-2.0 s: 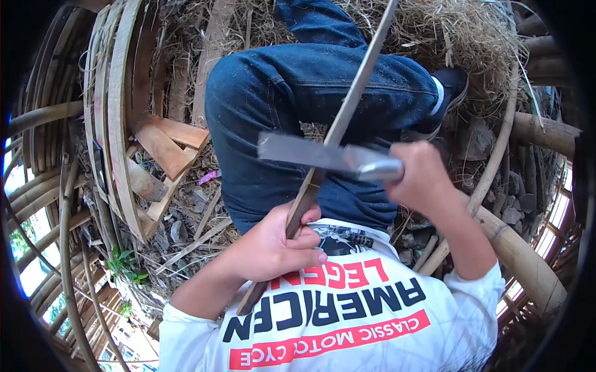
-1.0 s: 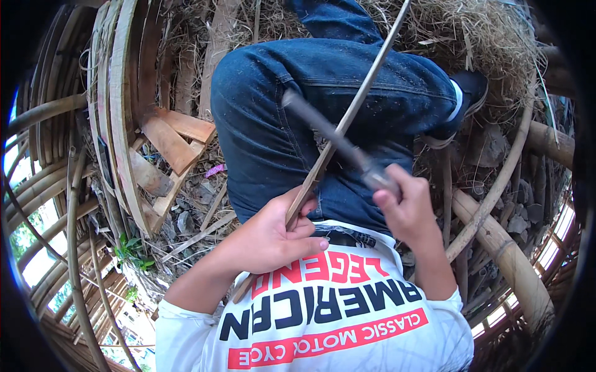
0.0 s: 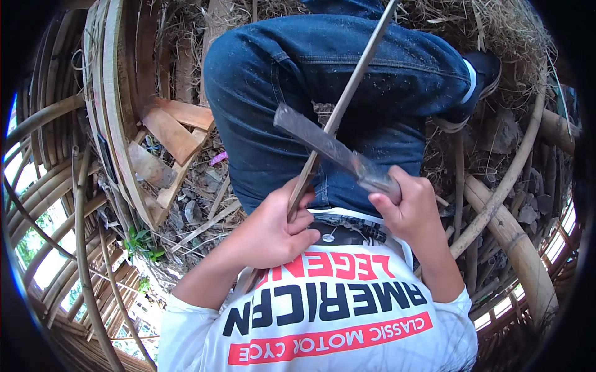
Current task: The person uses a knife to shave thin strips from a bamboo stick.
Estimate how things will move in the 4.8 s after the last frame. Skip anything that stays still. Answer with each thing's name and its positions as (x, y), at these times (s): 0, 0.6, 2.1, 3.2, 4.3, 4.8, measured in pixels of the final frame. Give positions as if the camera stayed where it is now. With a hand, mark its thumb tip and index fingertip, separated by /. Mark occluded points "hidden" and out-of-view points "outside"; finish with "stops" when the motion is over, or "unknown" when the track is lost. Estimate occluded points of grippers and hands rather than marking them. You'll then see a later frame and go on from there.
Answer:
metal-handled knife: (339, 153) (341, 145) (333, 158) (332, 152) (352, 123) (422, 77)
long thin bamboo stick: (323, 139) (318, 154) (338, 141) (327, 148) (332, 127) (342, 138)
left hand: (319, 235)/(315, 203) (322, 246)/(312, 213) (316, 209)/(309, 184) (307, 209)/(307, 181) (305, 209)/(300, 190) (312, 215)/(304, 202)
right hand: (363, 194)/(388, 189) (370, 188)/(405, 174) (364, 199)/(394, 188) (363, 197)/(396, 185) (381, 170)/(409, 165) (438, 128)/(443, 126)

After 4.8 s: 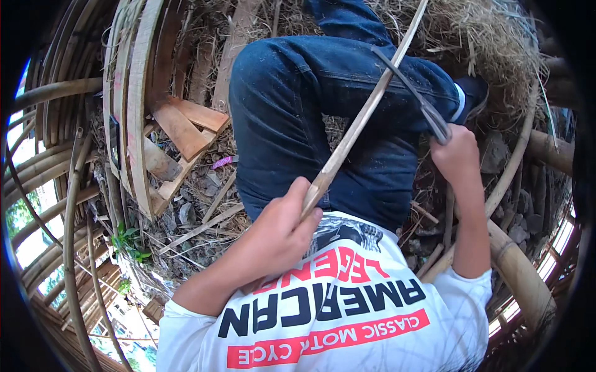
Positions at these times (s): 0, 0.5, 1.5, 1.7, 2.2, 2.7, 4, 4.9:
metal-handled knife: (417, 96) (370, 116) (353, 144) (354, 137) (353, 146) (349, 161) (459, 191) (471, 184)
long thin bamboo stick: (348, 139) (344, 145) (341, 144) (337, 145) (339, 139) (338, 146) (302, 86) (429, 26)
left hand: (318, 206)/(310, 196) (327, 200)/(317, 189) (323, 199)/(317, 176) (320, 198)/(317, 181) (320, 200)/(317, 187) (322, 202)/(321, 187) (245, 166)/(234, 159) (294, 188)/(271, 165)
right hand: (430, 140)/(434, 139) (419, 143)/(423, 139) (403, 170)/(407, 163) (408, 150)/(413, 143) (410, 159)/(417, 151) (402, 174)/(409, 165) (431, 267)/(418, 259) (424, 240)/(431, 227)

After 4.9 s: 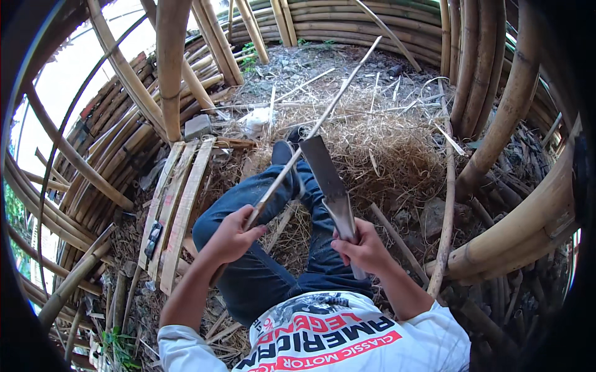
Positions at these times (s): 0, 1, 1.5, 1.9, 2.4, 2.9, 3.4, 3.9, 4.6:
metal-handled knife: (335, 200) (330, 165) (314, 191) (304, 193) (301, 196) (303, 209) (302, 214) (319, 204) (313, 206)
long thin bamboo stick: (293, 160) (294, 142) (296, 162) (296, 177) (298, 179) (302, 185) (303, 192) (297, 188) (296, 195)
left hand: (264, 227)/(256, 221) (274, 192)/(268, 186) (272, 208)/(270, 203) (275, 213)/(269, 208) (282, 216)/(278, 214) (280, 219)/(284, 231) (281, 231)/(285, 241) (274, 234)/(275, 239) (275, 240)/(270, 240)
right hand: (334, 240)/(336, 234) (327, 189)/(339, 182) (314, 213)/(320, 205) (304, 213)/(311, 208) (313, 211)/(317, 206) (315, 217)/(331, 225) (314, 221)/(331, 228) (324, 212)/(324, 229) (318, 213)/(317, 229)

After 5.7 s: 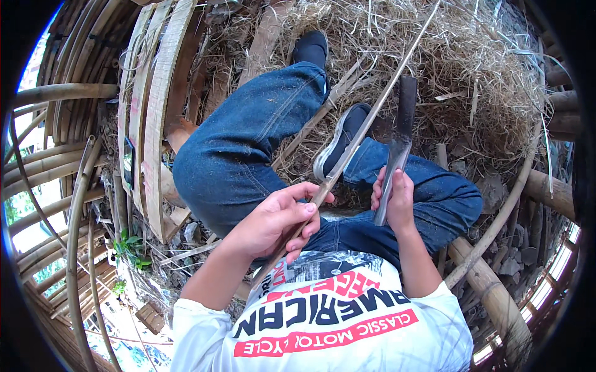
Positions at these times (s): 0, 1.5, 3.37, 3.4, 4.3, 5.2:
metal-handled knife: (399, 149) (431, 134) (466, 155) (467, 152) (415, 156) (415, 151)
long thin bamboo stick: (352, 149) (387, 122) (392, 78) (394, 78) (435, 133) (429, 132)
left hand: (315, 200)/(331, 195) (247, 266)/(242, 251) (349, 179)/(354, 185) (346, 174)/(348, 189) (374, 225)/(378, 206) (365, 209)/(370, 197)
right hand: (399, 166)/(380, 174) (378, 158)/(392, 153) (424, 190)/(430, 196) (429, 188)/(434, 194) (446, 182)/(455, 181) (455, 163)/(463, 158)

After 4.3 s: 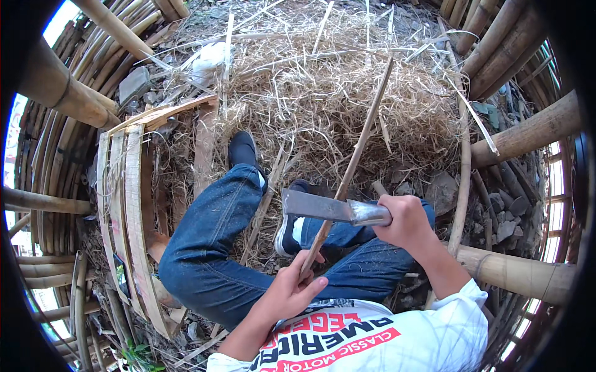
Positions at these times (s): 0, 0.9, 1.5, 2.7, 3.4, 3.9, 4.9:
metal-handled knife: (338, 210) (343, 204) (359, 171) (373, 170) (356, 161) (443, 104) (346, 191)
long thin bamboo stick: (345, 186) (341, 187) (333, 192) (324, 179) (336, 188) (332, 177) (334, 194)
left hand: (323, 275)/(322, 260) (312, 267)/(315, 256) (310, 264)/(312, 261) (308, 243)/(309, 249) (313, 250)/(310, 250) (311, 250)/(309, 257) (316, 248)/(314, 252)
right hand: (373, 217)/(381, 212) (382, 195)/(387, 188) (382, 176)/(394, 174) (378, 192)/(387, 199) (395, 165)/(400, 158) (444, 133)/(449, 138) (383, 198)/(389, 194)

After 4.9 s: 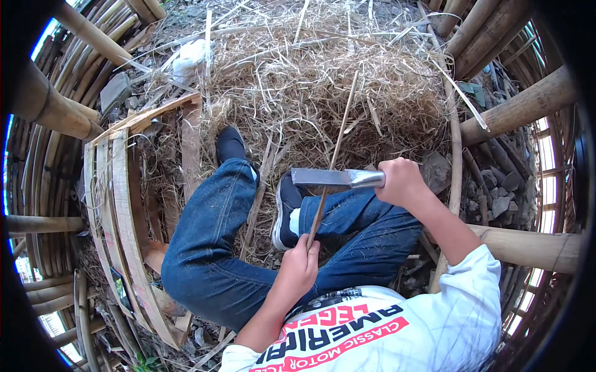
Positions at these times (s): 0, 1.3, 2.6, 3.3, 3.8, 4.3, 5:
metal-handled knife: (339, 178) (333, 176) (358, 118) (365, 148) (350, 174) (398, 105) (375, 150)
long thin bamboo stick: (328, 181) (332, 178) (332, 182) (332, 173) (335, 184) (354, 188) (328, 178)
left hand: (316, 239)/(314, 242) (317, 238)/(313, 244) (320, 246)/(317, 248) (319, 238)/(317, 248) (320, 242)/(314, 245) (330, 249)/(322, 251) (315, 237)/(316, 246)
right hand: (378, 181)/(383, 176) (376, 179)/(381, 174) (391, 134)/(397, 130) (384, 171)/(387, 169) (386, 180)/(392, 176) (417, 127)/(424, 127) (380, 173)/(385, 176)

